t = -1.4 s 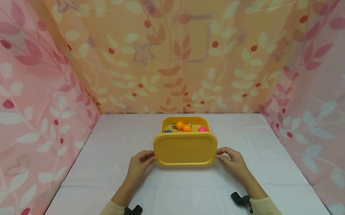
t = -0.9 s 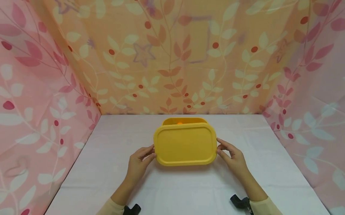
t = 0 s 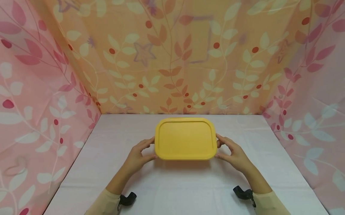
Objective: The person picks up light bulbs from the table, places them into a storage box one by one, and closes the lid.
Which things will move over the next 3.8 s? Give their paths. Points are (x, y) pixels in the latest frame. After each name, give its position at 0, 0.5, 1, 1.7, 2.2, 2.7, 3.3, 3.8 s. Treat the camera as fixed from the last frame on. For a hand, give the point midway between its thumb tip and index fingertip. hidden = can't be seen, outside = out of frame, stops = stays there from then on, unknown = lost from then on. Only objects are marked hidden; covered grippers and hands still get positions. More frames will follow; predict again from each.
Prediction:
yellow plastic box lid: (186, 139) (185, 136) (185, 133) stops
left hand: (155, 147) (154, 143) (156, 138) (160, 135) stops
right hand: (216, 146) (214, 142) (212, 138) (210, 133) stops

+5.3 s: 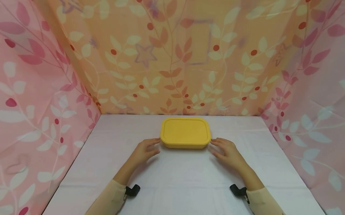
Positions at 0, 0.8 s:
left hand: (159, 146) (153, 154)

